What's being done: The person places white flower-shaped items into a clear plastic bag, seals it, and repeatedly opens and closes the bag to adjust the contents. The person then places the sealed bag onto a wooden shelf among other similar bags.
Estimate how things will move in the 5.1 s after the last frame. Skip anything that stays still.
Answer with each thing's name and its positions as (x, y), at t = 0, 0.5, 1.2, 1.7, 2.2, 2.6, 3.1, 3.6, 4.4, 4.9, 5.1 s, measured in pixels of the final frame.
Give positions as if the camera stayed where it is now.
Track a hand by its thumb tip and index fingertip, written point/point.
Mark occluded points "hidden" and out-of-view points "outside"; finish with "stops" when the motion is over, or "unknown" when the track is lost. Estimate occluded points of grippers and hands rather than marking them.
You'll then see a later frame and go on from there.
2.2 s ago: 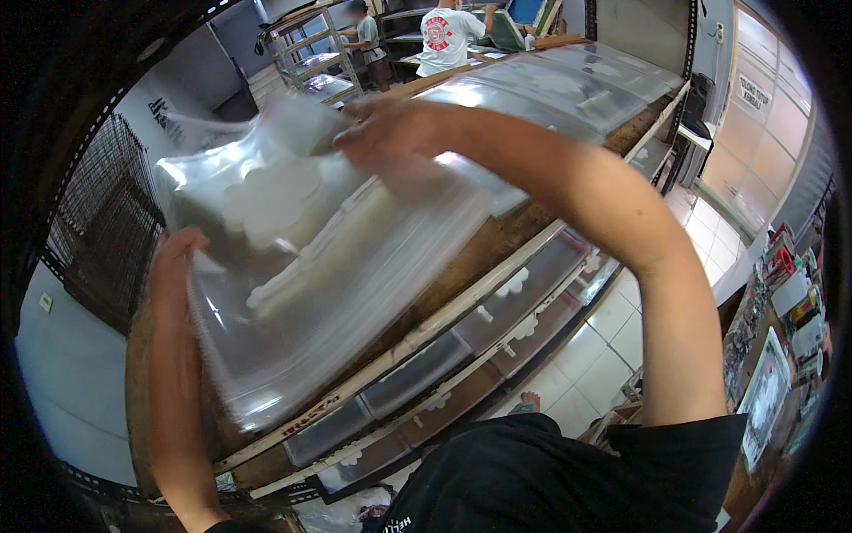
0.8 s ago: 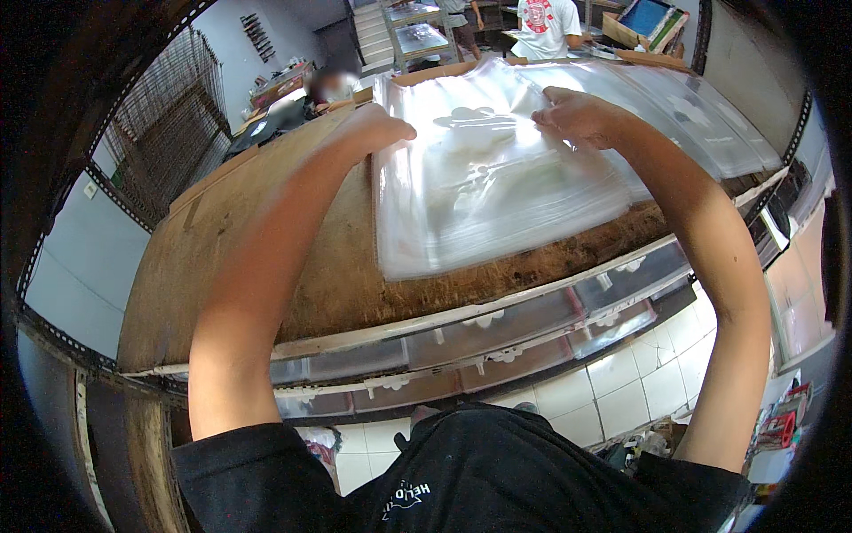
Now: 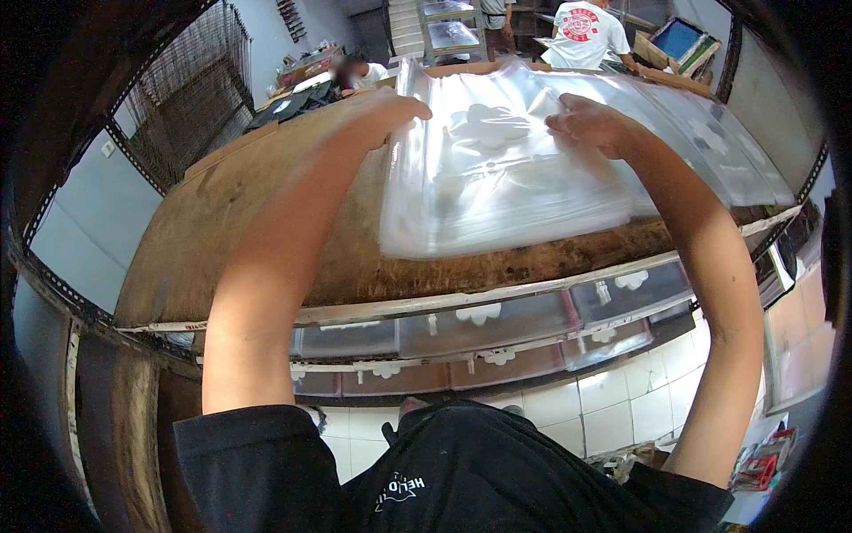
stack of clear plastic bags with white flower print: (495, 167) (502, 172) (429, 195) (421, 198) (427, 199) (486, 134) stops
stack of clear plastic bags with white flower print: (621, 128) (621, 128) (621, 128) (621, 128) (621, 128) (621, 128) (621, 128) (640, 147) (642, 146) (642, 144) (648, 141)
left hand: (428, 116)/(413, 117) (415, 114)/(417, 115) (356, 136)/(360, 139) (353, 139)/(362, 139) (349, 134)/(353, 138) (351, 105)/(342, 80) (607, 141)/(563, 128) (611, 131)/(575, 130) (612, 129)/(576, 122) (624, 152)/(591, 123) (627, 138)/(591, 108)
right hand: (549, 122)/(552, 119) (563, 142)/(558, 128) (488, 128)/(510, 132) (481, 131)/(501, 126) (484, 120)/(521, 124) (640, 165)/(644, 141) (676, 204)/(658, 193) (660, 200)/(653, 194) (671, 203)/(659, 184) (679, 211)/(662, 192) (673, 211)/(661, 187)

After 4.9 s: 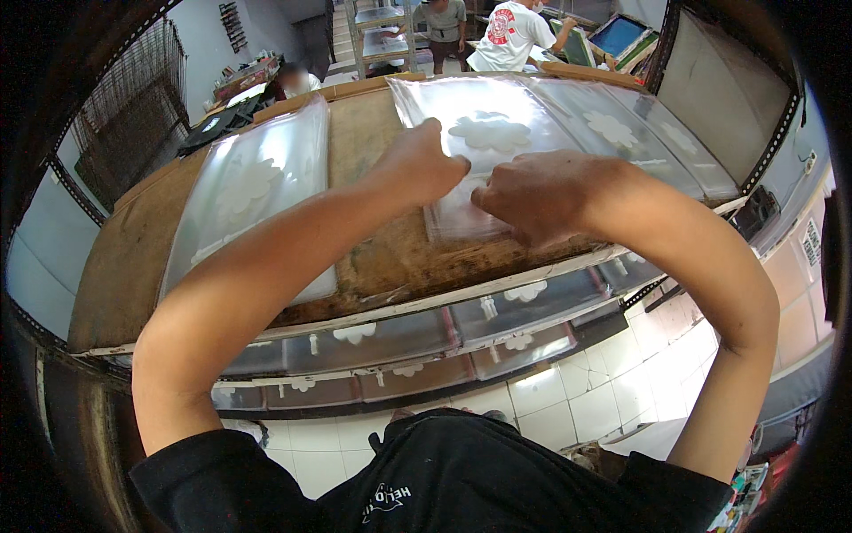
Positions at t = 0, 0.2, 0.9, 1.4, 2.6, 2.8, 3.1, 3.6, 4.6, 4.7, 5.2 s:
stack of clear plastic bags with white flower print: (495, 151) (501, 146) (507, 122) (468, 173) (502, 101) (513, 95) (552, 130) (617, 146) (596, 159) (597, 158) (602, 153)
left hand: (461, 165)/(432, 136) (464, 149)/(432, 119) (456, 101)/(456, 116) (393, 131)/(382, 100) outside outside (485, 29)/(488, 1) (591, 102)/(583, 96) (576, 137)/(547, 126) (577, 136)/(548, 124) (582, 102)/(565, 108)
right hand: (533, 226)/(514, 204) (520, 227)/(507, 200) (515, 189)/(500, 155) (544, 148)/(571, 148) (501, 132)/(467, 161) (537, 120)/(463, 138) (630, 90)/(609, 72) (657, 111)/(644, 102) (633, 140)/(623, 131) stops

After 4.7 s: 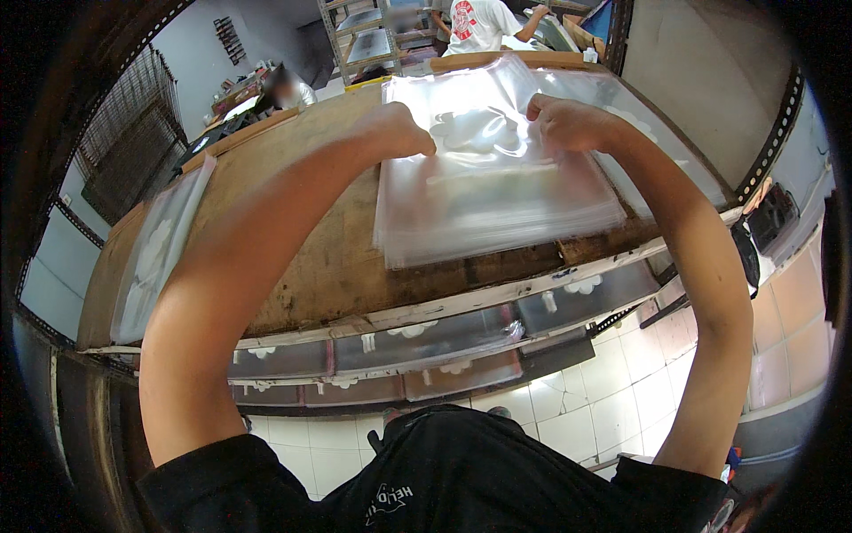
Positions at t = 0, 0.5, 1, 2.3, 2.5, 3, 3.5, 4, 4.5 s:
stack of clear plastic bags with white flower print: (489, 171) (498, 162) (489, 165) (644, 133) (637, 134) (621, 155) (625, 155) (629, 153) (624, 146)
left hand: (427, 152)/(401, 142) (427, 107)/(422, 117) (409, 119)/(413, 110) (582, 77)/(576, 80) (581, 84)/(574, 88) (578, 112)/(555, 107) (578, 129)/(549, 121) (574, 129)/(549, 122) (572, 125)/(543, 115)
right hand: (540, 140)/(533, 128) (539, 141)/(531, 122) (529, 122)/(545, 108) (672, 86)/(667, 80) (664, 101)/(660, 95) (645, 122)/(649, 121) (644, 120)/(646, 120) (642, 114)/(642, 121) (650, 110)/(646, 100)

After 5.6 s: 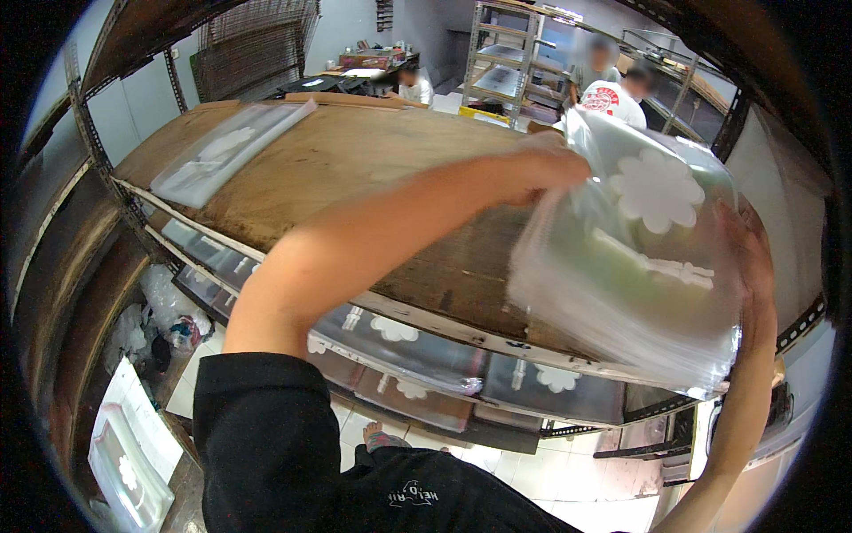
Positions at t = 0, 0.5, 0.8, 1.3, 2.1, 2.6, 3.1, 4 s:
stack of clear plastic bags with white flower print: (639, 247) (305, 159) (222, 133) (216, 158) (233, 163) (225, 162) (220, 164) (172, 166)
left hand: (589, 176)/(584, 178) (269, 104)/(276, 112) (210, 98)/(213, 102) (202, 130)/(208, 134) (217, 134)/(221, 137) (213, 144)/(221, 134) (207, 140)/(210, 129) (130, 168)/(141, 153)
right hand: (726, 209)/(719, 194) (375, 85)/(388, 88) (270, 83)/(287, 87) (255, 121)/(272, 123) (260, 129)/(292, 118) (235, 149)/(280, 135) (237, 136)/(280, 131) (193, 153)/(244, 140)

